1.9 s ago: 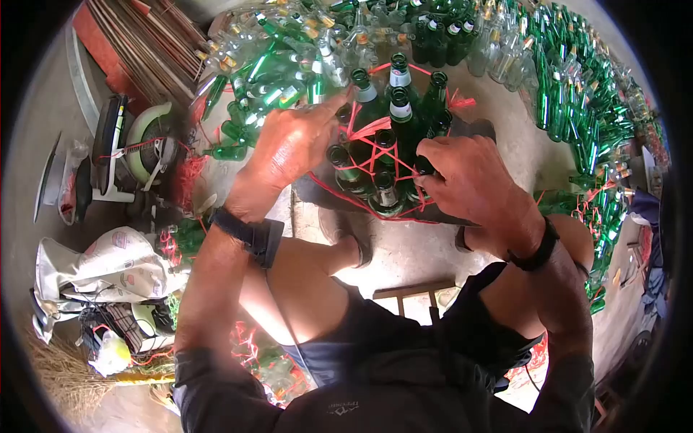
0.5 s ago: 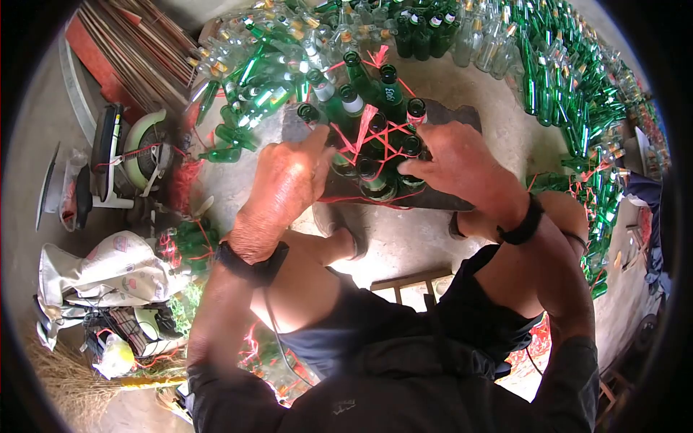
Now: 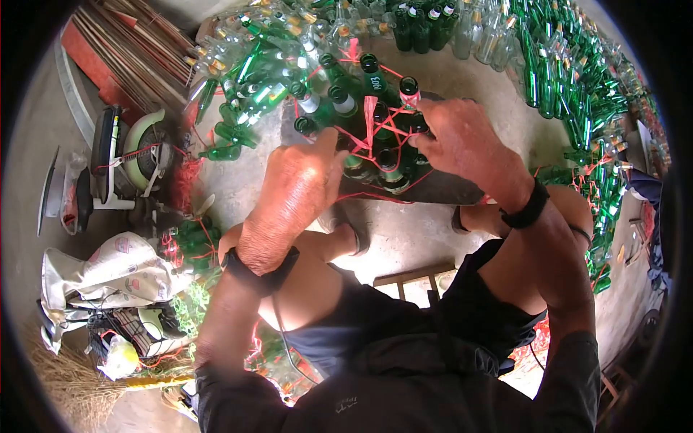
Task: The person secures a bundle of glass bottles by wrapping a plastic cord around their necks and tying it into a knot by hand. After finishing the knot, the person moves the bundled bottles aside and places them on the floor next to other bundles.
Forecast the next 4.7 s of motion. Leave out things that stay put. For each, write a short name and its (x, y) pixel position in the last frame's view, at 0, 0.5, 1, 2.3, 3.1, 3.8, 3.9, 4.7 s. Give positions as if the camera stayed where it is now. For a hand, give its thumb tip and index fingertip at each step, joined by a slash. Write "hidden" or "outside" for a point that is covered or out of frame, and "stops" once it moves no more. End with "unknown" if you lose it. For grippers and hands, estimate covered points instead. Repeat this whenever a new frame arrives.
bundle of green glass bottles: (366, 124) (364, 129) (376, 131) (398, 123) (398, 132) (379, 133) (377, 134) (340, 143)
red plastic cord: (370, 135) (380, 128) (382, 129) (388, 127) (379, 129) (373, 133) (372, 135) (361, 157)
left hand: (340, 156)/(334, 135) (372, 162)/(355, 163) (372, 161)/(354, 161) (371, 124)/(372, 122) (354, 132)/(354, 131) (357, 157)/(357, 157) (352, 161)/(352, 158) (361, 168)/(363, 162)
right hand: (417, 136)/(428, 122) (426, 107)/(422, 92) (415, 155)/(428, 93) (416, 141)/(415, 129) (421, 140)/(421, 131) (418, 140)/(414, 124) stops

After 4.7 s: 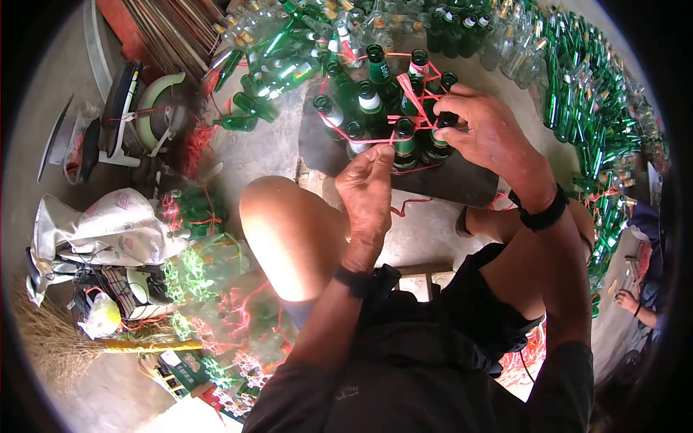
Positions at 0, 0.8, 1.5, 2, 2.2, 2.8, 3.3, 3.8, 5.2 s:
red plastic cord: (388, 139) (375, 139) (378, 138) (382, 134) (384, 132) (385, 125) (382, 124) (380, 124) (381, 131)
left hand: (387, 149)/(388, 144) (386, 140)/(393, 143) (383, 136)/(395, 151) (384, 137)/(397, 147) (384, 137)/(397, 146) (383, 138)/(395, 147) (378, 137)/(395, 149) (378, 137)/(397, 147) (383, 142)/(399, 154)
right hand: (442, 132)/(443, 113) (404, 127)/(396, 133) (405, 121)/(392, 132) (405, 103)/(394, 105) (410, 100)/(404, 97) (380, 70)/(385, 64) (371, 67)/(380, 62) (350, 70)/(359, 65) (363, 80)/(361, 81)

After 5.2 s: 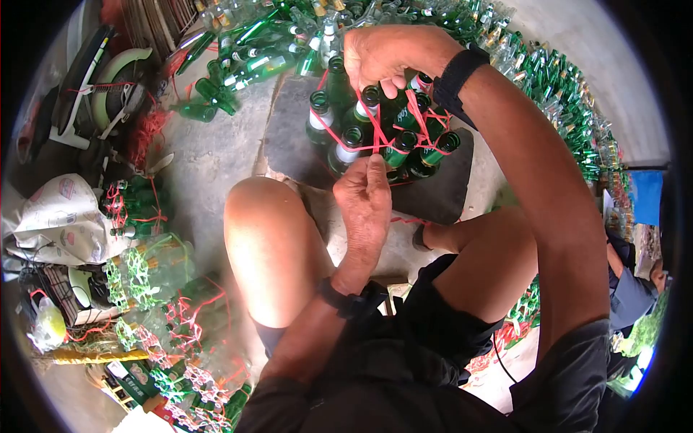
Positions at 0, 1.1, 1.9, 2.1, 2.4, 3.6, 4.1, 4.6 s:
bundle of green glass bottles: (379, 121) (379, 121) (365, 119) (363, 115) (364, 116) (374, 119) (371, 116) (372, 122)
red plastic cord: (376, 143) (369, 143) (360, 143) (360, 143) (362, 144) (350, 138) (354, 135) (339, 138)
left hand: (378, 155)/(390, 170) (364, 165)/(371, 168) (355, 157)/(362, 158) (353, 165)/(355, 167) (353, 168)/(354, 169) (330, 121)/(331, 119) (326, 128)/(322, 129) (327, 141)/(331, 141)
right hand: (366, 86)/(360, 86) (374, 86)/(380, 87) (386, 137)/(368, 100) (387, 130)/(370, 103) (386, 129)/(369, 104) (383, 132)/(370, 100) stops

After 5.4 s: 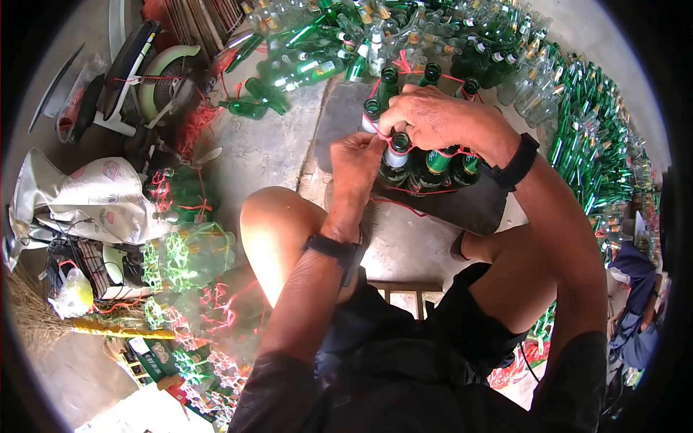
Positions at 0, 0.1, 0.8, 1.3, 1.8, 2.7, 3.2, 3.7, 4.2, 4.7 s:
bundle of green glass bottles: (417, 141) (417, 141) (423, 133) (423, 133) (423, 133) (419, 130) (421, 128) (423, 127) (430, 120) (434, 119)
red plastic cord: (387, 141) (387, 141) (399, 130) (403, 124) (400, 126) (397, 126) (398, 122) (401, 121) (406, 117) (399, 119)
left hand: (384, 135)/(384, 141) (384, 135)/(386, 143) (386, 131)/(397, 137) (385, 132)/(400, 130) (385, 136)/(395, 135) (372, 138)/(372, 139) (366, 133)/(366, 135) (366, 123)/(364, 123) (371, 109)/(378, 108) (382, 104)/(383, 103)
right hand: (415, 136)/(394, 136) (416, 135)/(395, 135) (430, 114)/(435, 111) (438, 96)/(445, 97) (434, 94)/(433, 95) (425, 144)/(432, 111) (424, 141)/(430, 110) (424, 144)/(428, 103) (431, 141)/(436, 125) (432, 141)/(436, 122)

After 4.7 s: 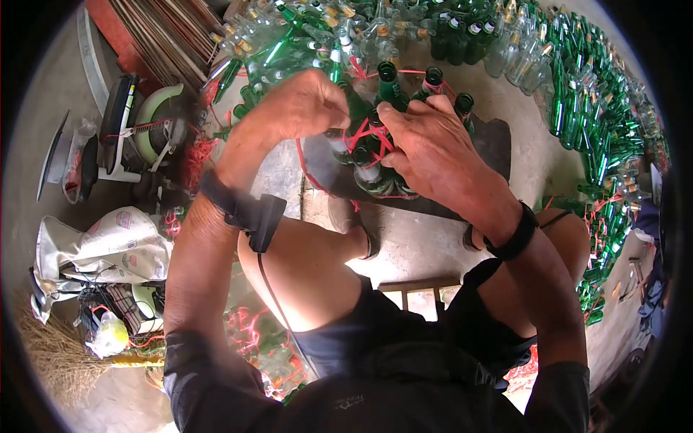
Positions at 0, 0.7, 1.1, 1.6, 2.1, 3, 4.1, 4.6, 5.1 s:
bundle of green glass bottles: (388, 130) (381, 125) (384, 122) (387, 121) (396, 133) (418, 143) (427, 150) (423, 153) (432, 142)
red plastic cord: (363, 132) (363, 135) (363, 135) (362, 135) (362, 133) (420, 160) (433, 166) (428, 172) (440, 188)
left hand: (341, 121)/(343, 119) (345, 130)/(343, 122) (343, 127)/(337, 121) (337, 112)/(336, 109) (331, 111)/(334, 120) (380, 176)/(386, 188) (395, 181)/(403, 195) (395, 184)/(404, 197) (452, 189)/(459, 201)
right hand: (397, 150)/(395, 130) (394, 160)/(387, 108) (398, 160)/(388, 111) (409, 150)/(394, 118) (445, 155)/(459, 133) (481, 110)/(474, 88) (505, 249)/(501, 201) (453, 190)/(459, 175) (496, 160)/(478, 141)

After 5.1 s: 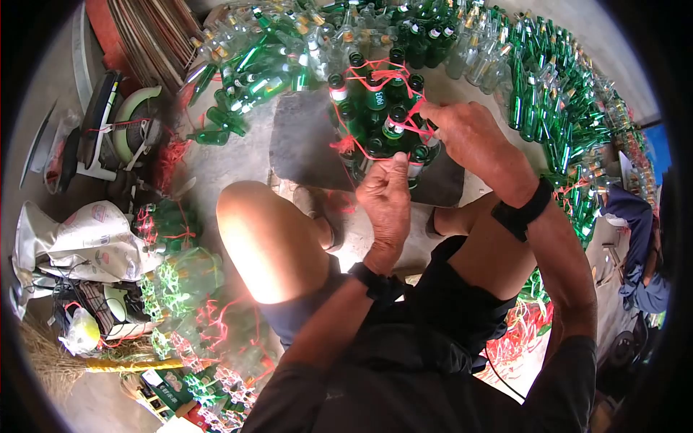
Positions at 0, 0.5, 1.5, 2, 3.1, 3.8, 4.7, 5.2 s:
red plastic cord: (390, 157) (396, 160) (385, 159) (383, 160) (400, 155) (407, 147) (401, 148) (400, 149)
left hand: (400, 157)/(409, 168) (400, 168)/(407, 165) (393, 160)/(395, 172) (391, 162)/(391, 175) (396, 161)/(405, 173) (401, 162)/(405, 166) stops
right hand: (440, 130)/(422, 113) (447, 128)/(425, 111) (415, 154)/(402, 158) (411, 157)/(402, 162) (426, 132)/(415, 130) (425, 99)/(433, 98) (399, 92)/(404, 91) (395, 91)/(407, 95)

